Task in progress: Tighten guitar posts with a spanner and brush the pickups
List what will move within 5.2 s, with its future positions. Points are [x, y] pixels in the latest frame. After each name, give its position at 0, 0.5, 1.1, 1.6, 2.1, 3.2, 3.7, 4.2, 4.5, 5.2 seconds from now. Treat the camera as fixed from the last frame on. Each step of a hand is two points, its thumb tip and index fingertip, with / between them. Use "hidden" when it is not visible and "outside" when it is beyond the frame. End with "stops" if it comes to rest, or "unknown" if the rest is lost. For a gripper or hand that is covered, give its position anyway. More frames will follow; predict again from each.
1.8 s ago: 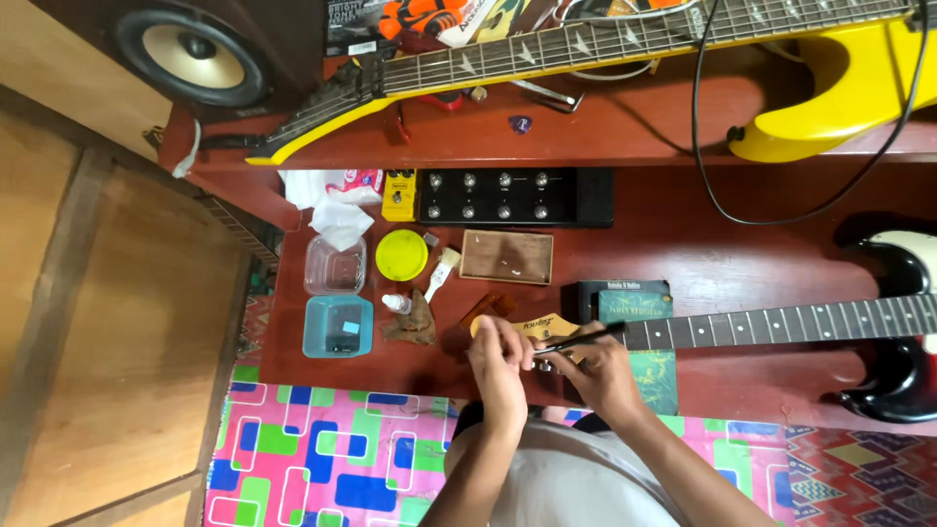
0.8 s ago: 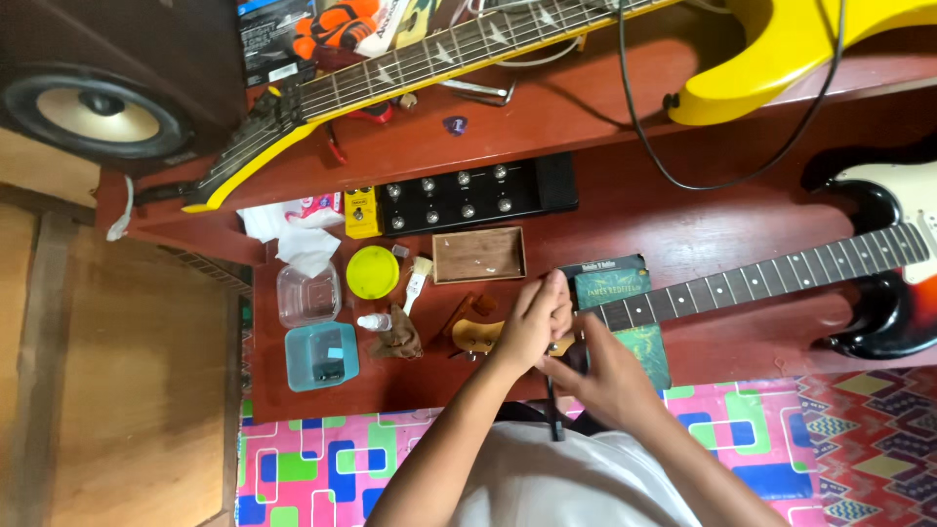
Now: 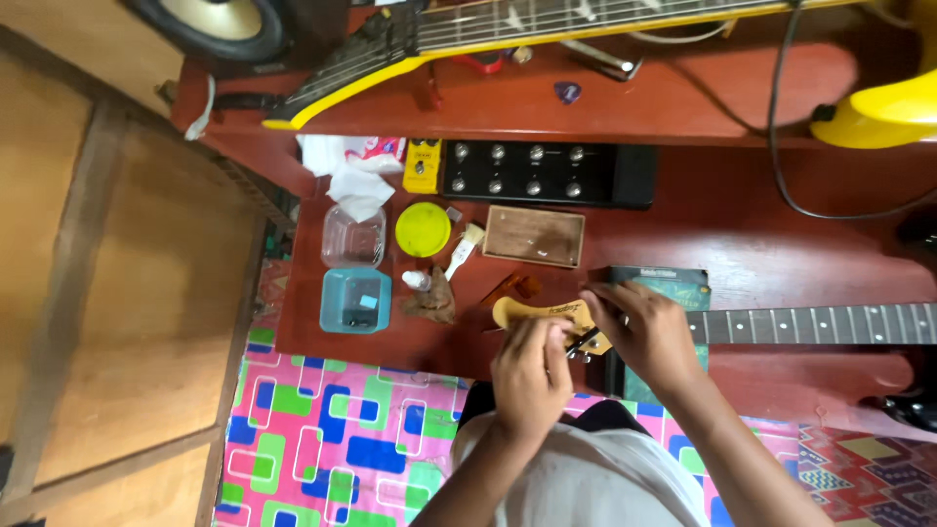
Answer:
black Y-shaped socket spanner: [577, 347] [601, 347] [594, 320] [612, 345] [508, 330] [223, 400] [262, 431] [238, 440] [241, 450] [462, 453]
left hand: [555, 329]/[570, 330] [660, 241]/[654, 262] [585, 337]/[582, 311] [629, 254]/[638, 262] [525, 239]/[541, 261] [223, 322]/[229, 340] [327, 336]/[334, 345] [304, 346]/[303, 359] [320, 356]/[321, 371] [542, 367]/[530, 384]
right hand: [585, 301]/[589, 288] [578, 386]/[601, 347] [576, 313]/[678, 269] [609, 391]/[621, 360] [590, 359]/[585, 346] [356, 313]/[356, 321] [331, 305]/[343, 316] [342, 318]/[347, 323] [394, 314]/[386, 295] [564, 332]/[556, 325]

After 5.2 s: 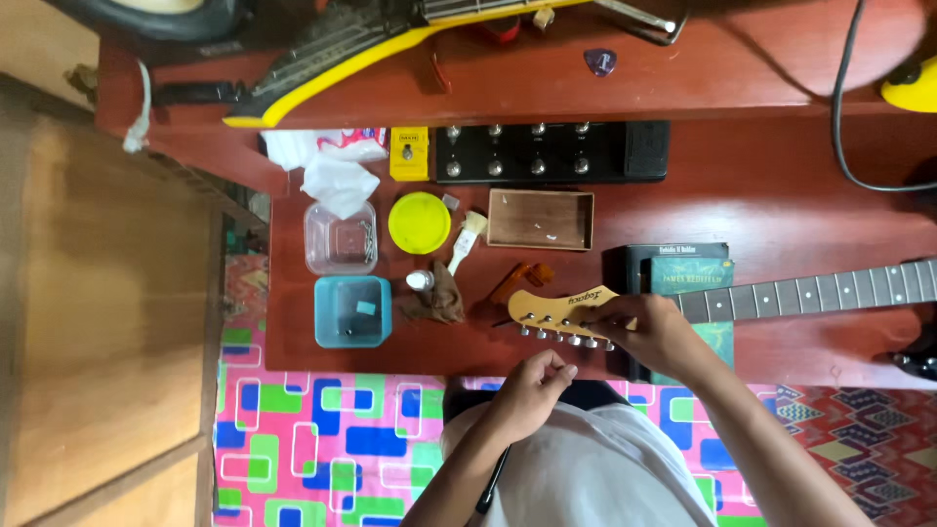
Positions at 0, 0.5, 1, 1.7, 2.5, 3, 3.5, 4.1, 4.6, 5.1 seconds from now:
black Y-shaped socket spanner: [499, 468] [530, 481] [545, 478] [542, 477] [530, 444] [525, 444] [538, 448] [544, 472] outside outside
left hand: [573, 367]/[561, 386] [581, 369]/[574, 387] [598, 370]/[593, 382] [591, 376]/[591, 382] [560, 351]/[560, 364] [547, 350]/[549, 364] [524, 352]/[533, 360] [513, 365]/[532, 369] [490, 465]/[503, 477] [450, 504]/[469, 509]
right hand: [594, 327]/[583, 319] [610, 324]/[588, 320] [600, 325]/[584, 328] [583, 331]/[597, 318] [589, 327]/[587, 321] [587, 330]/[593, 319] [582, 345]/[587, 324] [590, 323]/[597, 323] [580, 328]/[582, 297] [588, 330]/[587, 323]

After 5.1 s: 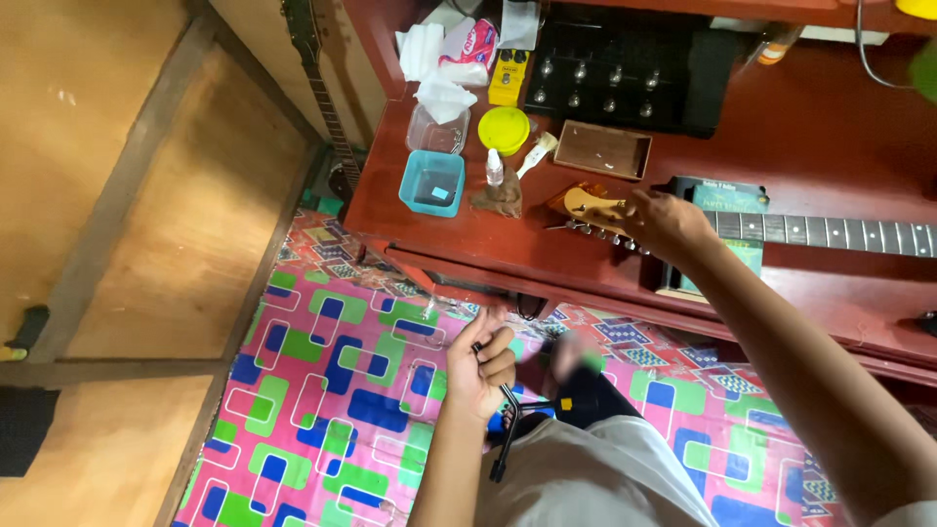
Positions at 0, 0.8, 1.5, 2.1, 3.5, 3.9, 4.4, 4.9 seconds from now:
black Y-shaped socket spanner: [517, 410] [600, 241] [584, 213] [613, 208] [649, 190] [653, 195] [644, 184] [673, 160]
left hand: [482, 310]/[500, 310] [559, 169]/[571, 174] [545, 132]/[557, 140] [575, 132]/[592, 142] [624, 102]/[647, 126] [625, 107]/[647, 132] [640, 89]/[649, 120] [651, 157]/[650, 162]
right hand: [626, 219]/[626, 218] [638, 246]/[638, 230] [629, 229]/[652, 208] [630, 223]/[635, 210] [635, 220]/[640, 212] [638, 220]/[650, 215] [625, 185]/[632, 155] [647, 150]/[734, 86]

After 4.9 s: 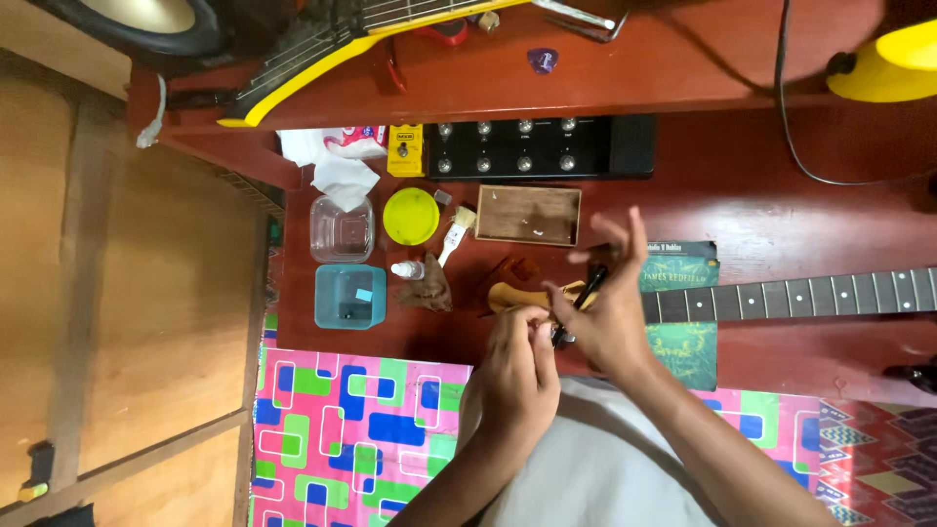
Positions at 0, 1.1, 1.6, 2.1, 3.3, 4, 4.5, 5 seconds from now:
black Y-shaped socket spanner: [571, 315] [593, 284] [554, 317] [582, 353] [248, 429] [274, 437] [289, 430] [272, 428]
left hand: [540, 327]/[545, 320] [594, 294]/[575, 254] [515, 285]/[531, 292] [710, 307]/[707, 317] [226, 343]/[237, 371] [259, 349]/[271, 376] [279, 341]/[289, 368] [287, 346]/[307, 339]
right hand: [548, 284]/[631, 211] [569, 281]/[599, 240] [592, 290]/[620, 312] [525, 364]/[555, 397] [373, 316]/[378, 309] [380, 285]/[378, 296] [395, 285]/[390, 297] [298, 345]/[288, 343]

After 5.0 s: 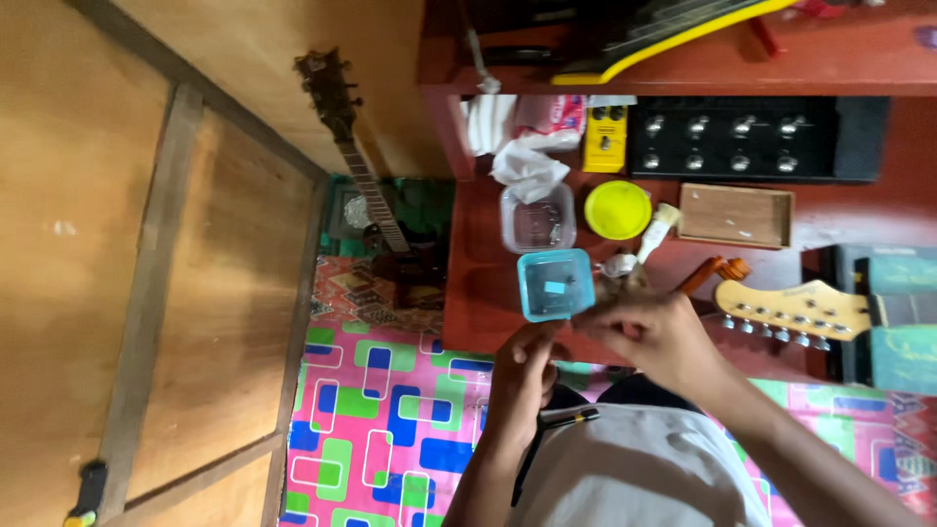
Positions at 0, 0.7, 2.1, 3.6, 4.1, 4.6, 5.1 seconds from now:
black Y-shaped socket spanner: [540, 425] [735, 442] hidden hidden hidden [691, 368] [688, 355]
small metal tuner nut: [571, 322] [813, 324] hidden hidden hidden hidden hidden
left hand: [557, 331]/[568, 326] [803, 334]/[795, 325] [776, 324]/[767, 320] [734, 350]/[744, 355] [801, 343]/[789, 324] [796, 319]/[797, 313] [778, 314]/[787, 277]
right hand: [590, 329]/[579, 325] [836, 333]/[844, 326] [800, 320]/[794, 316] [789, 322]/[799, 314] [893, 321]/[919, 307] [909, 341]/outside [925, 339]/outside

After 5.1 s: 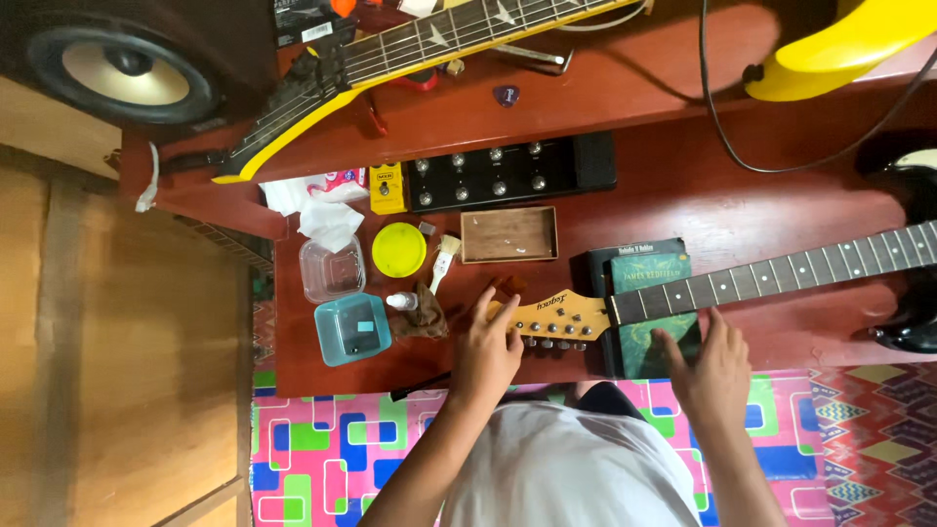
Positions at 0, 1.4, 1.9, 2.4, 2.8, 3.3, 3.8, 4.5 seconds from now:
black Y-shaped socket spanner: [427, 385] [407, 414] [410, 423] [417, 408] [444, 373] [459, 359] [488, 349] [524, 330]
left hand: [512, 333]/[516, 298] [412, 324]/[420, 316] [406, 334]/[416, 329] [411, 321]/[422, 316] [434, 284]/[441, 281] [425, 274]/[435, 276] [448, 267]/[463, 278] [485, 249]/[494, 251]
right hand: [656, 331]/[711, 310] [535, 333]/[543, 324] [537, 335]/[545, 326] [530, 335]/[543, 325] [528, 322]/[544, 313] [538, 331]/[550, 322] [525, 330]/[522, 322] [538, 340]/[540, 337]

